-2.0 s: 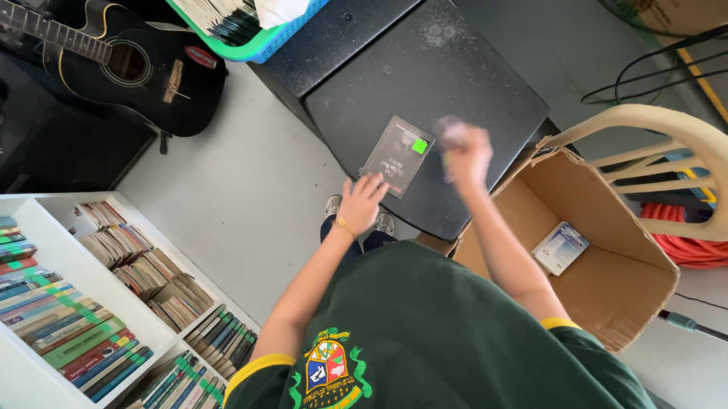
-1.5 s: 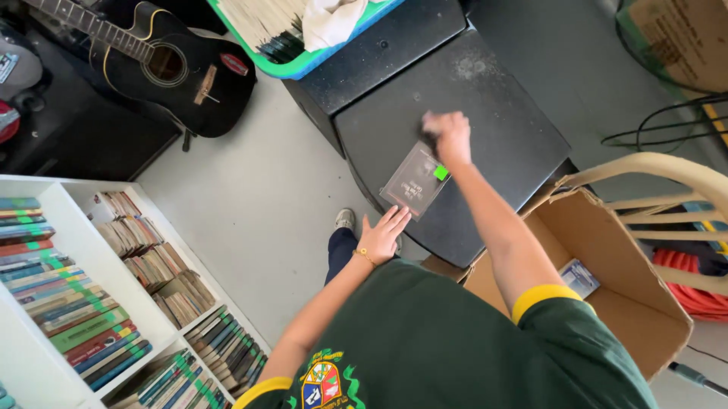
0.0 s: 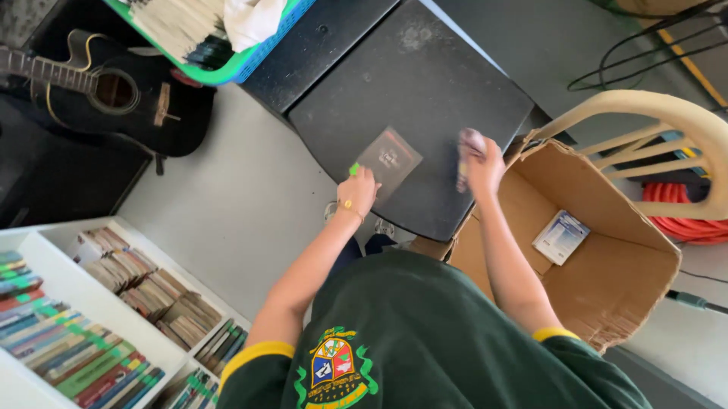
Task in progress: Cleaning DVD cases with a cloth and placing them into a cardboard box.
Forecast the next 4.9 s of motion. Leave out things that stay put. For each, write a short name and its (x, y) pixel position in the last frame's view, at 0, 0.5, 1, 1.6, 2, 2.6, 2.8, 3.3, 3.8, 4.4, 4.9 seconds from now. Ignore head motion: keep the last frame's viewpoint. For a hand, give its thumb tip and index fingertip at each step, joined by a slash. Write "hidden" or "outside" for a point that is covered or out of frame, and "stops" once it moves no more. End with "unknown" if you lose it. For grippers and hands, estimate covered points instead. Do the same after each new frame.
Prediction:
pink plaid cloth: (468, 155) (397, 113) (453, 158) (419, 278) (492, 309) (474, 278) (468, 277) (480, 286) (462, 276) (471, 277) (469, 278)
thin dark case with green sticker and white back: (386, 165) (380, 183) (369, 189) (518, 230) (665, 314) (594, 276) (584, 274) (587, 274) (568, 272) (572, 272) (568, 267)
left hand: (380, 183)/(365, 172) (374, 201)/(365, 209) (363, 198)/(355, 204) (456, 250)/(480, 225) (539, 321)/(549, 299) (495, 271)/(497, 249) (483, 268)/(490, 247) (483, 270)/(488, 248) (479, 258)/(479, 242) (485, 255)/(474, 243) (476, 251)/(466, 238)
right hand: (464, 156)/(469, 143) (389, 128)/(381, 124) (449, 157)/(458, 157) (427, 251)/(441, 237) (506, 291)/(506, 288) (490, 270)/(485, 272) (481, 270)/(480, 274) (490, 276)/(487, 281) (485, 276)/(476, 283) (490, 274)/(480, 278) (486, 269)/(476, 275)

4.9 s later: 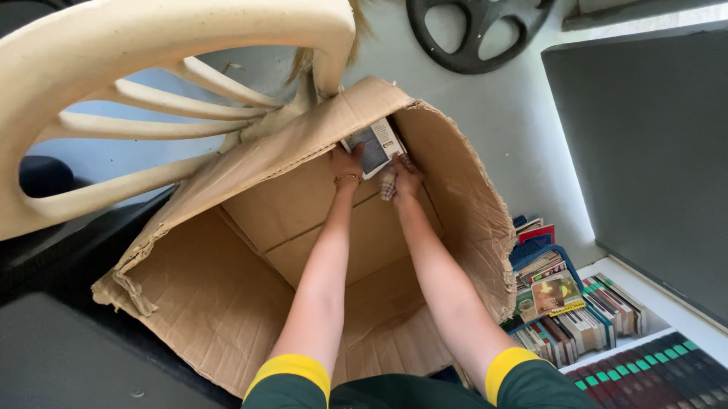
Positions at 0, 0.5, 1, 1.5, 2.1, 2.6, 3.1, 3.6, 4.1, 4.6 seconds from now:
pink plaid cloth: (389, 183) (388, 187) (382, 196) (267, 346) outside outside outside (42, 382) (43, 257) (25, 339)
thin dark case with green sticker and white back: (374, 147) (371, 151) (344, 179) stops
thin dark case with green sticker and white back: hidden hidden hidden hidden hidden outside outside (86, 389) (118, 371) (124, 376)
left hand: (363, 143)/(341, 143) (363, 147)/(345, 151) (361, 175)/(353, 172) (265, 357)/(264, 341) outside outside outside (159, 406)/(126, 407) (199, 393)/(167, 392) (198, 393)/(161, 395)
right hand: (389, 153)/(397, 160) (389, 160)/(397, 166) (373, 182)/(394, 181) (249, 357)/(254, 338) outside outside outside (50, 379)/outside (80, 255)/(30, 257) (75, 330)/(41, 350)

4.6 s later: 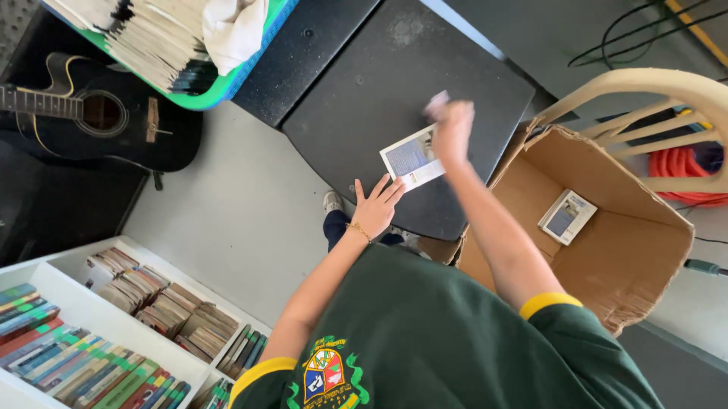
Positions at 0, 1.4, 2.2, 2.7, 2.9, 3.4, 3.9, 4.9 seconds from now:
pink plaid cloth: (437, 107) (391, 109) (471, 138) (369, 171) (388, 143) (421, 148) (497, 174) (384, 180)
thin dark case with green sticker and white back: (416, 159) (390, 173) (366, 131) (402, 161) (395, 176) (397, 171) (429, 171) (397, 171)
left hand: (391, 202)/(407, 184) (388, 196)/(351, 198) (343, 162)/(351, 143) (378, 215)/(389, 200) (374, 219)/(389, 203) (377, 221)/(392, 203) (420, 174)/(438, 161) (392, 195)/(355, 179)
right hand: (437, 127)/(439, 118) (391, 124)/(390, 118) (470, 133)/(479, 126) (389, 175)/(373, 166) (398, 149)/(392, 143) (421, 163)/(420, 154) (496, 170)/(507, 164) (400, 171)/(390, 170)

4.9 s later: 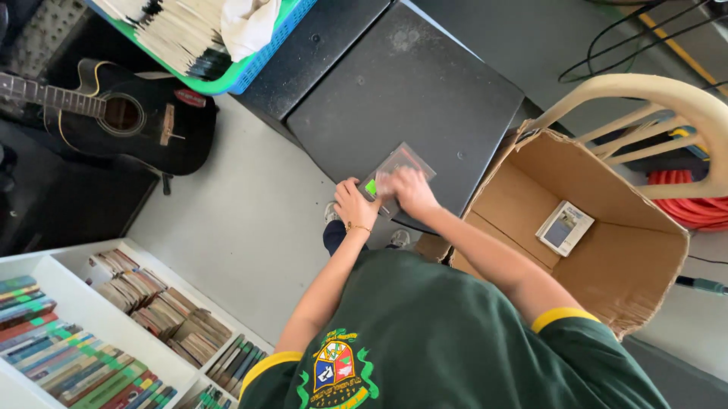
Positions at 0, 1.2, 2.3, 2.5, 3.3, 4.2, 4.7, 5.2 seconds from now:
pink plaid cloth: (384, 184) (496, 314) (481, 278) (479, 278) (494, 289) (375, 147) (334, 192) (329, 207)
thin dark case with green sticker and white back: (397, 177) (527, 272) (495, 252) (492, 255) (557, 240) stops
left hand: (392, 200)/(357, 184) (498, 275)/(489, 250) (478, 251)/(475, 238) (475, 253)/(471, 238) (520, 265)/(519, 255) (519, 361)/(534, 363) (212, 93)/(187, 106) (200, 99)/(204, 106)
right hand: (400, 176)/(390, 174) (505, 295)/(511, 296) (494, 268)/(489, 271) (492, 269)/(486, 273) (495, 275)/(493, 274) (368, 154)/(375, 136) (307, 187)/(316, 173) (303, 200)/(310, 183)

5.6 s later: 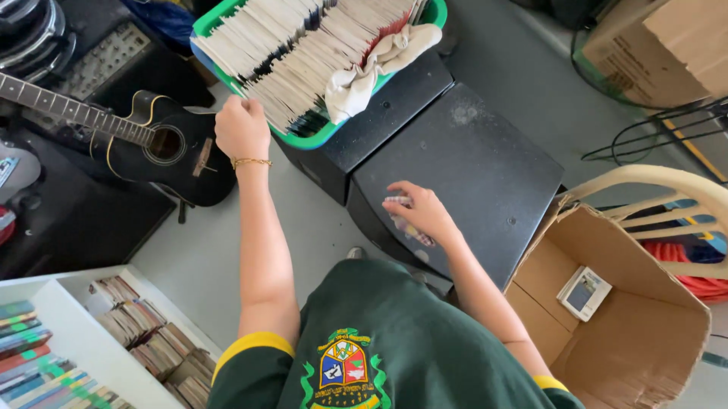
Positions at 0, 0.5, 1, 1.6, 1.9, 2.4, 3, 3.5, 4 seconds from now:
pink plaid cloth: (406, 219) (404, 204) (511, 233) (503, 155) (458, 197) (552, 205) (496, 176) (506, 205) (544, 196)
thin dark case with green sticker and white back: (245, 98) (386, 162) (472, 194) (473, 196) (473, 190) (462, 219) (450, 217) (444, 221) (476, 192)
left hand: (249, 104)/(249, 111) (382, 138)/(375, 150) (443, 233)/(450, 214) (448, 237)/(458, 221) (449, 234)/(460, 217) (460, 221)/(468, 196) (443, 229)/(425, 194) (436, 235)/(431, 191) (471, 200)/(464, 197)
right hand: (385, 209)/(388, 191) (383, 217)/(405, 162) (492, 222)/(511, 214) (505, 164)/(510, 157) (471, 201)/(457, 198) (549, 197)/(561, 191) (497, 187)/(501, 170) (509, 212)/(512, 194) (542, 192)/(551, 184)

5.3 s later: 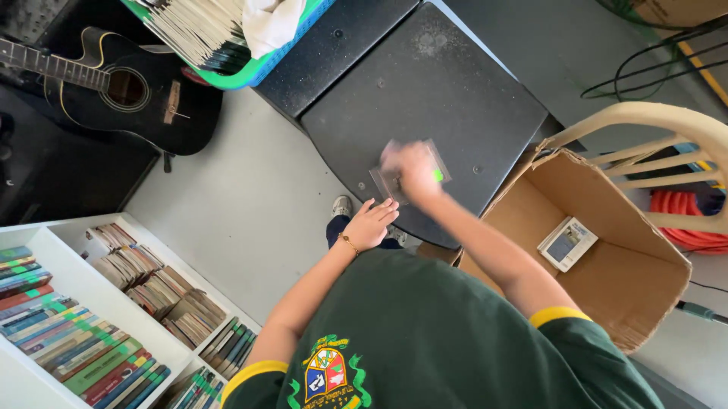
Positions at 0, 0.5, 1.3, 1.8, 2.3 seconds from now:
pink plaid cloth: (391, 156) (487, 184) (412, 133) (446, 163) (434, 238)
thin dark case with green sticker and white back: (409, 173) (417, 178) (390, 175) (395, 178) (421, 183)
left hand: (384, 223)/(397, 211) (414, 196)/(440, 189) (382, 191)/(364, 157) (383, 199)/(362, 165) (413, 178)/(411, 168)
right hand: (401, 164)/(388, 162) (490, 185)/(498, 170) (419, 143)/(408, 145) (450, 170)/(450, 154) (425, 232)/(441, 222)

